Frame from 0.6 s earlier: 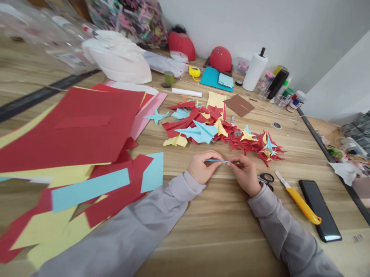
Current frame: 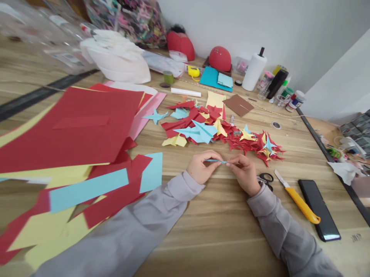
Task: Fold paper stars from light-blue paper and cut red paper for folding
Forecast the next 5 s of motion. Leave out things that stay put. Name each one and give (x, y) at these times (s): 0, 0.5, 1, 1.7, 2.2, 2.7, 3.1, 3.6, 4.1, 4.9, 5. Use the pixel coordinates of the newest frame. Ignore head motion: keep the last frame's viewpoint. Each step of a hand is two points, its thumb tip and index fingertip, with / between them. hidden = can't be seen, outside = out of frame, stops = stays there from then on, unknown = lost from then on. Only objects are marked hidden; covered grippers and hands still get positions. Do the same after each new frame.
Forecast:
black-handled scissors: (264, 180) (264, 180) (264, 180) (264, 180) (264, 180) (264, 180) (264, 180) (264, 180) (260, 179) (249, 189) (249, 196)
right hand: (226, 164)/(228, 166) (232, 159)/(229, 155) (235, 156)/(235, 153) (226, 166)/(224, 161) (227, 168)/(221, 165) (229, 169)/(222, 166) (228, 171)/(221, 168) (235, 174)/(229, 173) (269, 182)/(263, 177) (248, 204)/(247, 187) (242, 211)/(241, 189)

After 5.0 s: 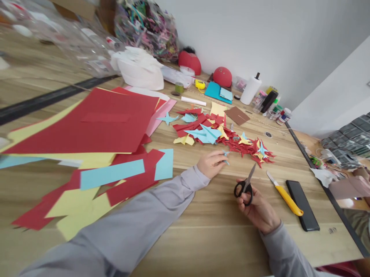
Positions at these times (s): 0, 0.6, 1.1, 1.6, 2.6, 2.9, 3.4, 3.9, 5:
black-handled scissors: (246, 185) (236, 187) (236, 187) (236, 188) (236, 187) (236, 187) (240, 185) (239, 188) (237, 188)
right hand: (241, 196)/(239, 181) (237, 189)/(228, 189) (235, 189)/(228, 187) (235, 188)/(227, 188) (235, 189)/(228, 189) (235, 188)/(228, 189) (239, 186)/(231, 186) (238, 190)/(230, 190) (237, 186)/(227, 191)

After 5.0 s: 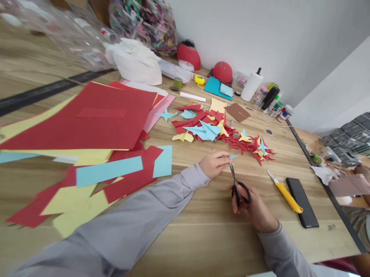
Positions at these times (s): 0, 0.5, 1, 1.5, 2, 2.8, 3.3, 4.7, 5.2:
black-handled scissors: (237, 185) (242, 185) (245, 185) (246, 185) (245, 185) (247, 186) (247, 186) (246, 186) (249, 188)
right hand: (237, 184)/(227, 189) (242, 184)/(231, 188) (245, 184)/(232, 190) (246, 184)/(234, 191) (244, 185)/(232, 191) (249, 185)/(235, 193) (249, 185)/(235, 192) (247, 184)/(235, 193) (246, 187)/(238, 187)

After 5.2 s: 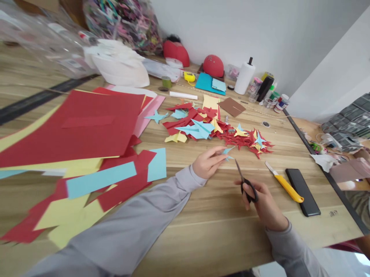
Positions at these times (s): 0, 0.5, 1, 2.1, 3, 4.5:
small light-blue folded paper star: (227, 153) (221, 152) (223, 152) (221, 152) (216, 155) (217, 156)
black-handled scissors: (244, 183) (253, 169) stops
left hand: (221, 160)/(230, 156) (222, 153)/(223, 149) (224, 156)/(225, 153) (221, 152)/(222, 151) (225, 157)/(223, 159) (223, 159)/(224, 163)
right hand: (242, 182)/(235, 182) (254, 174)/(255, 169) (229, 158)/(227, 155) (230, 153)/(229, 154) (225, 157)/(224, 159) (226, 160)/(223, 161)

